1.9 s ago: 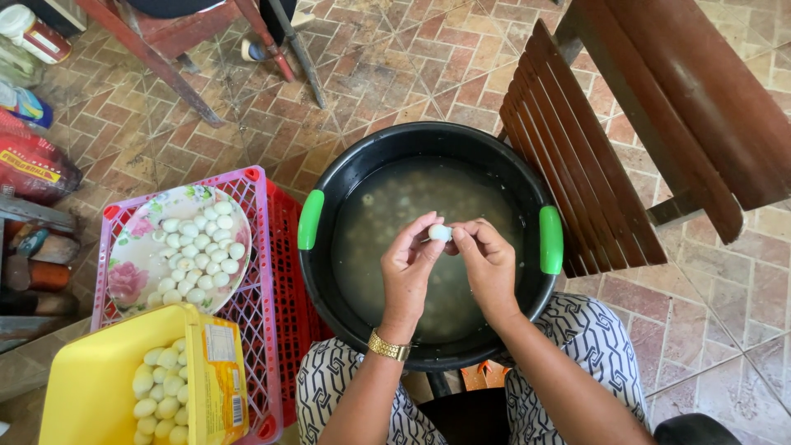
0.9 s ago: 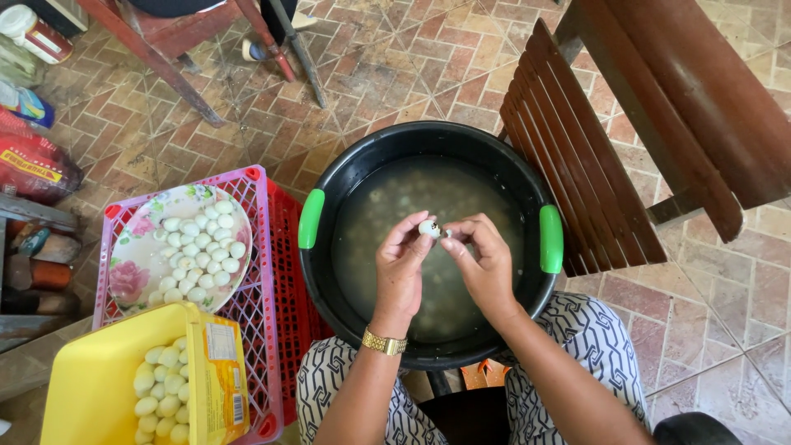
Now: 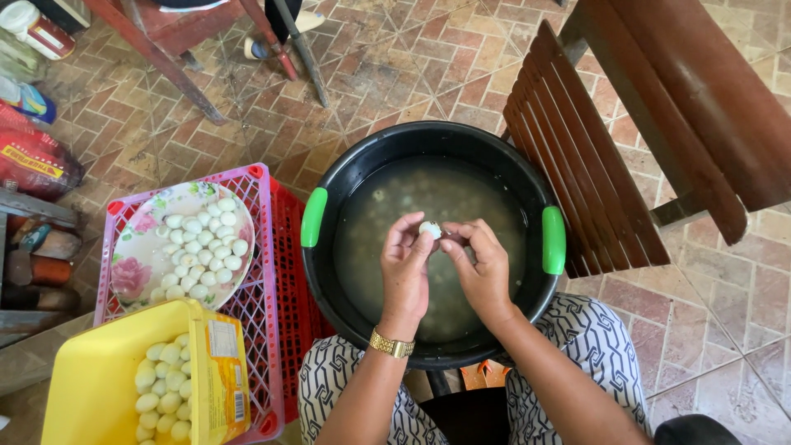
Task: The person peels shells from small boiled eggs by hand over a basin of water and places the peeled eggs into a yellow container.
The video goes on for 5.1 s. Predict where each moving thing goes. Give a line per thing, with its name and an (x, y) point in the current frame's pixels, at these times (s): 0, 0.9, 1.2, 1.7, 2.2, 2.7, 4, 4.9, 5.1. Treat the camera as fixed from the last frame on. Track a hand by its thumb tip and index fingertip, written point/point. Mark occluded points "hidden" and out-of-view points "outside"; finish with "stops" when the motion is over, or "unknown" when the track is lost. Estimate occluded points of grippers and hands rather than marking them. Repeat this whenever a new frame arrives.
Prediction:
small white quail egg: (430, 230) (441, 236) (445, 237) (440, 237) (446, 237) (420, 231) (443, 237) (432, 241) (415, 254)
left hand: (431, 232)/(422, 215) (445, 239)/(439, 226) (449, 241)/(441, 229) (445, 239)/(438, 224) (449, 242)/(441, 224) (408, 229)/(424, 230) (445, 235)/(441, 223) (424, 237)/(433, 228) (417, 253)/(415, 245)
right hand: (442, 239)/(445, 227) (450, 232)/(451, 231) (460, 229)/(458, 233) (451, 232)/(450, 234) (464, 226)/(456, 233) (473, 241)/(479, 239) (455, 228)/(452, 233) (490, 260)/(497, 247) (485, 275)/(485, 273)

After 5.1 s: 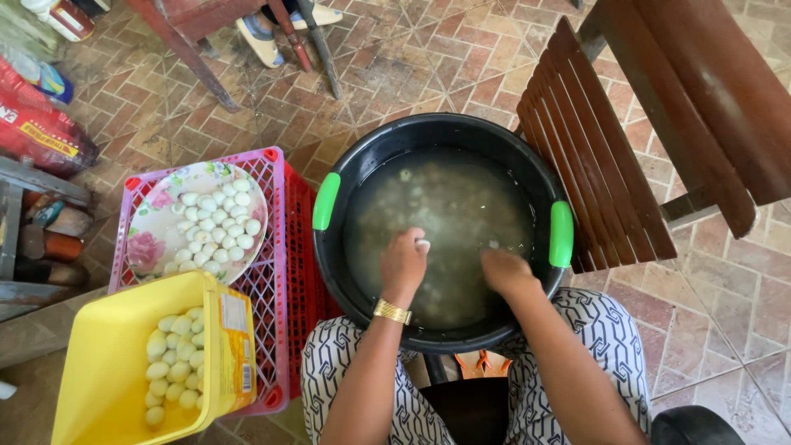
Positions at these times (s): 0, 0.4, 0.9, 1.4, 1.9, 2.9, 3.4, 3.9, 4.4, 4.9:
small white quail egg: (421, 245) (458, 257) (455, 252) (460, 250) (444, 238) hidden hidden hidden hidden hidden
handful of speckled eggs and shells: hidden hidden hidden hidden hidden hidden hidden hidden (438, 296) (430, 279)
left hand: (423, 243)/(422, 236) (458, 254)/(457, 240) (454, 260)/(451, 217) (418, 219)/(424, 211) (403, 238)/(407, 233) (410, 261)/(411, 264) (444, 251)/(449, 258) (432, 293)/(427, 294) (445, 270)/(425, 282) (441, 265)/(423, 252)
right hand: (489, 270)/(489, 268) (466, 252)/(464, 244) (455, 270)/(451, 242) (462, 253)/(456, 246) (453, 231)/(427, 241) (206, 361)/(194, 363) (441, 250)/(448, 248) (463, 285)/(480, 279) (438, 280)/(441, 283) (443, 269)/(436, 258)

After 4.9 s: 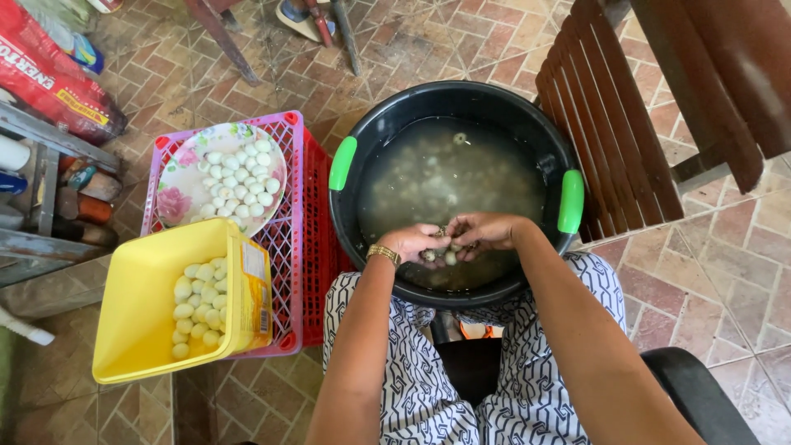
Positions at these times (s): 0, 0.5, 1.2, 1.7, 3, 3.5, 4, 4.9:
small boiled quail egg: hidden hidden (453, 238) (464, 252) (450, 229) (445, 225) (451, 227) (444, 219)
handful of speckled eggs and shells: (440, 252) (429, 236) (420, 242) hidden hidden hidden hidden hidden
left hand: (452, 238)/(434, 227) (440, 232)/(432, 219) (413, 214)/(428, 236) (419, 234)/(419, 244) (458, 243)/(446, 219) (454, 235)/(446, 209) (462, 236)/(455, 212) (444, 226)/(446, 207)
right hand: (453, 242)/(447, 232) (455, 222)/(450, 212) (456, 234)/(445, 227) (458, 263)/(457, 252) (457, 217)/(458, 220) (451, 222)/(458, 217) (462, 221)/(463, 221) (470, 205)/(468, 211)

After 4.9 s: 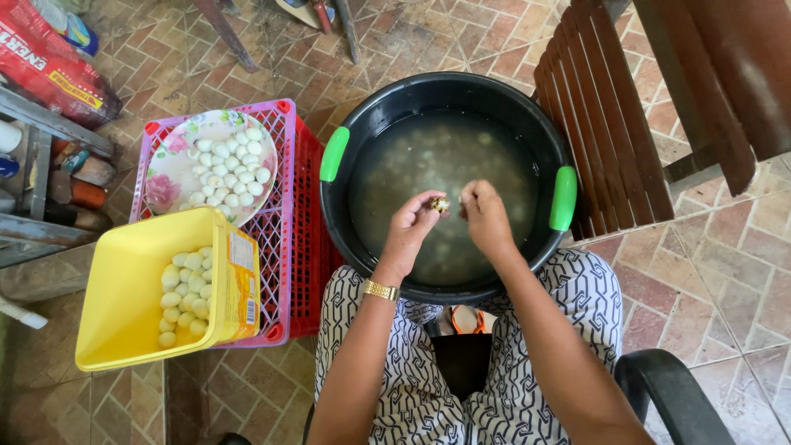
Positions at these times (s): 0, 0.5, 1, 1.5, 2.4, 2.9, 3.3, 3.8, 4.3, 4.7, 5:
left hand: (439, 211)/(441, 192) (435, 209)/(433, 192) (440, 213)/(437, 198) (433, 208)/(441, 193) (437, 214)/(426, 191) (446, 217)/(435, 197) (440, 215)/(432, 193) (434, 218)/(424, 202) (441, 216)/(435, 199) (446, 216)/(439, 199) (457, 213)/(445, 191)
right hand: (466, 192)/(464, 198) (457, 197)/(458, 190) (449, 204)/(448, 205) (452, 202)/(455, 204) (439, 211)/(442, 204) (445, 209)/(444, 208) (448, 207)/(447, 208) (458, 244)/(459, 245) (441, 211)/(445, 209) (448, 206)/(448, 212) (461, 201)/(461, 206)

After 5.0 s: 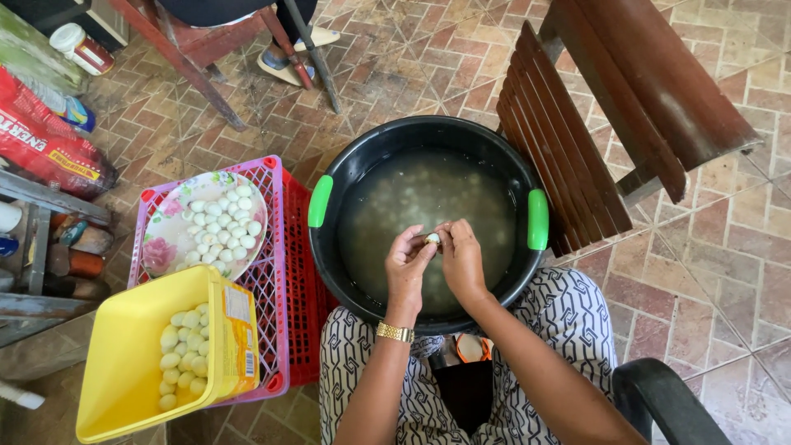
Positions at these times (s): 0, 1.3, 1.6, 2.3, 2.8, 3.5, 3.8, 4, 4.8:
small boiled quail egg: (433, 239) (426, 239) (434, 242) (439, 241) (417, 243) stops
left hand: (436, 243)/(423, 224) (423, 240)/(421, 228) (436, 246)/(430, 233) (438, 245)/(436, 232) (412, 244)/(413, 229) (418, 247)/(419, 232) stops
right hand: (439, 231)/(440, 236) (436, 242)/(439, 228) (439, 240)/(441, 238) (452, 231)/(451, 233) (457, 255)/(454, 252) (425, 242)/(427, 244) (431, 236)/(436, 242) (438, 228)/(443, 236) (428, 238)/(429, 239)

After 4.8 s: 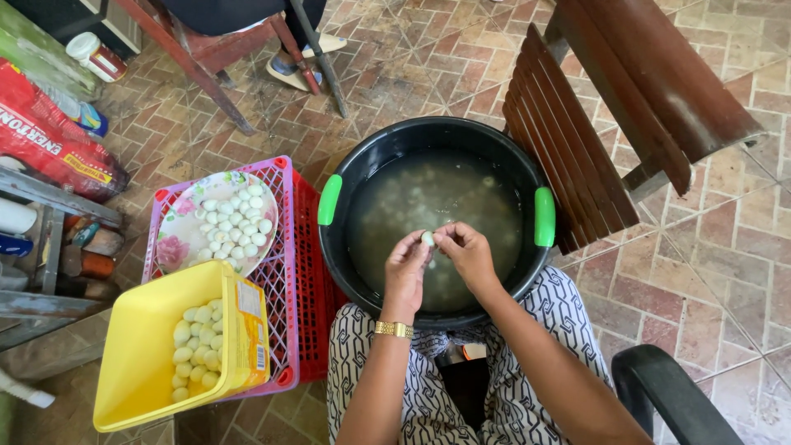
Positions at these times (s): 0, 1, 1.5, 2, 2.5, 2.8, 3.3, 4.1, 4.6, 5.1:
right hand: (435, 235)/(437, 237) (444, 232)/(446, 240) (441, 232)/(439, 239) (482, 252)/(483, 257) (434, 240)/(435, 233) (433, 240)/(437, 241) (442, 234)/(442, 240) (430, 235)/(432, 230) (432, 239)/(432, 239) (439, 233)/(439, 236)

